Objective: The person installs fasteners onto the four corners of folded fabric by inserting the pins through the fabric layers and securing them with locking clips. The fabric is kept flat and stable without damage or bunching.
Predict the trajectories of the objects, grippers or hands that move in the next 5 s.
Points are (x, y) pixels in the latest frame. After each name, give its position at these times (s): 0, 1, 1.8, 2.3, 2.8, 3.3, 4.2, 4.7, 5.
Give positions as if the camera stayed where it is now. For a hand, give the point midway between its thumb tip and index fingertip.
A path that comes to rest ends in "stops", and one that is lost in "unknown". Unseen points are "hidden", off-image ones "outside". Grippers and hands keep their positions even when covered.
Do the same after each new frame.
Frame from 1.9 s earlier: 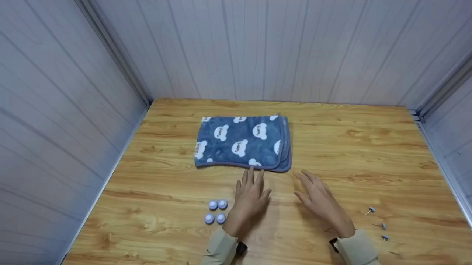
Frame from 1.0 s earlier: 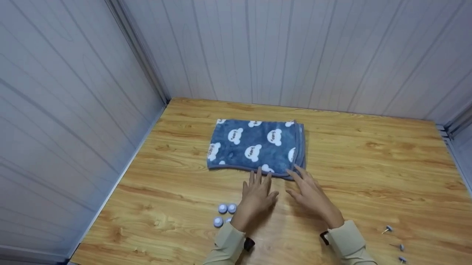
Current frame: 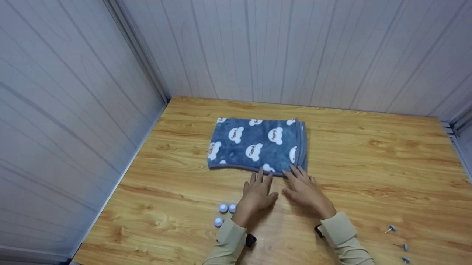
blue bear-print folded fabric: (258, 146) (258, 145) (257, 145) (256, 143) (263, 145) (270, 149) (276, 154) (279, 158) (279, 159)
left hand: (272, 181) (264, 178) (249, 174) (246, 172) (244, 172) (250, 177) (255, 184) (256, 189) (256, 190)
right hand: (281, 178) (282, 179) (281, 177) (280, 176) (288, 179) (296, 183) (304, 189) (305, 193) (305, 195)

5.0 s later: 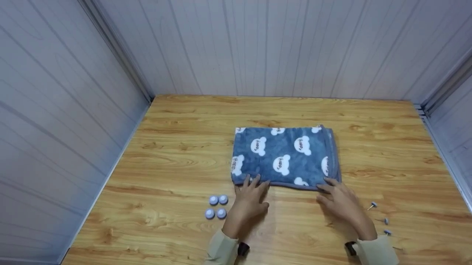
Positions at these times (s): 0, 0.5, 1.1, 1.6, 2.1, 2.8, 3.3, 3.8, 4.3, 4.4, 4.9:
blue bear-print folded fabric: (285, 157) (289, 162) (292, 170) (293, 174) stops
left hand: (266, 190) (268, 196) (269, 206) (269, 211) (269, 212) (276, 213) (298, 215) (319, 218) (326, 212) (326, 210) (325, 203)
right hand: (314, 190) (317, 195) (321, 205) (322, 211) (322, 212) (329, 208) (353, 206) (362, 203) (363, 206) (365, 208) (367, 210)

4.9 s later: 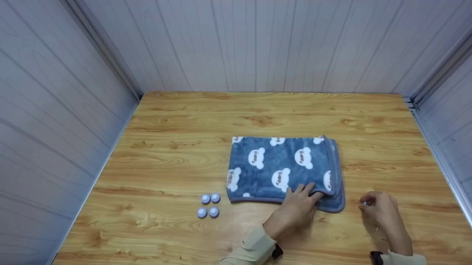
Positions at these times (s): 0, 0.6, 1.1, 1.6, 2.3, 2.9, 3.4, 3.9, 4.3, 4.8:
blue-headed fastener pin: (364, 203) (363, 200) (359, 199) (352, 194) (334, 189) (326, 184) (323, 182) hidden hidden hidden
left hand: (317, 198) (311, 185) (309, 181) (310, 179) (311, 177) (312, 177) (312, 177) (314, 179) (315, 182) (317, 188)
right hand: (358, 204) (356, 201) (354, 197) (347, 194) (331, 188) (322, 184) (320, 182) (318, 179) stops

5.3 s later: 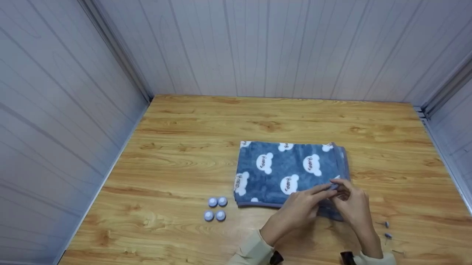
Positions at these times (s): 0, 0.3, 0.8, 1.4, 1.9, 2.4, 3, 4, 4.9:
left hand: (325, 195) (323, 197) (316, 202) (298, 206) (282, 203) (265, 201) (256, 203) (233, 210) (227, 213)

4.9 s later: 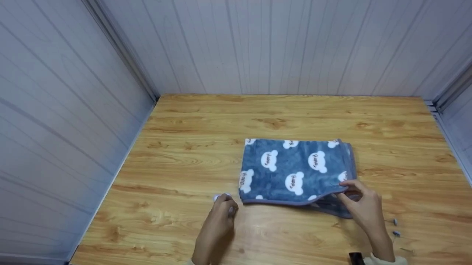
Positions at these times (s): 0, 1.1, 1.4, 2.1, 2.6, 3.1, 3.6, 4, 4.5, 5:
round pale blue locking clip: (231, 210) (241, 205) (247, 200) (258, 193) (267, 189) (277, 185) (286, 184) (292, 184) (299, 183) (305, 181)
left hand: (232, 210) (240, 204) (247, 199) (259, 193) (267, 188) (279, 185) (287, 184) (292, 184) (299, 182) (305, 180)

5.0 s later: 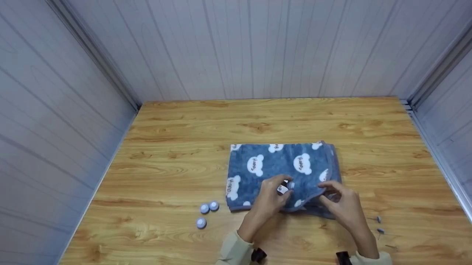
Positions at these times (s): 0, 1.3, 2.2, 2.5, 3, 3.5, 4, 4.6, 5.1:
blue-headed fastener pin: hidden hidden hidden hidden hidden hidden (285, 158) (261, 149) (257, 149)
round pale blue locking clip: (291, 185) (302, 186) (307, 190) (311, 185) (315, 188) (309, 176) hidden hidden hidden
left hand: (291, 184) (304, 184) (307, 187) (310, 193) (309, 194) (301, 183) (274, 160) (255, 156) (254, 157)
right hand: (316, 190) (312, 192) (308, 192) (313, 189) (325, 185) (331, 170) (306, 151) (285, 149) (288, 165)

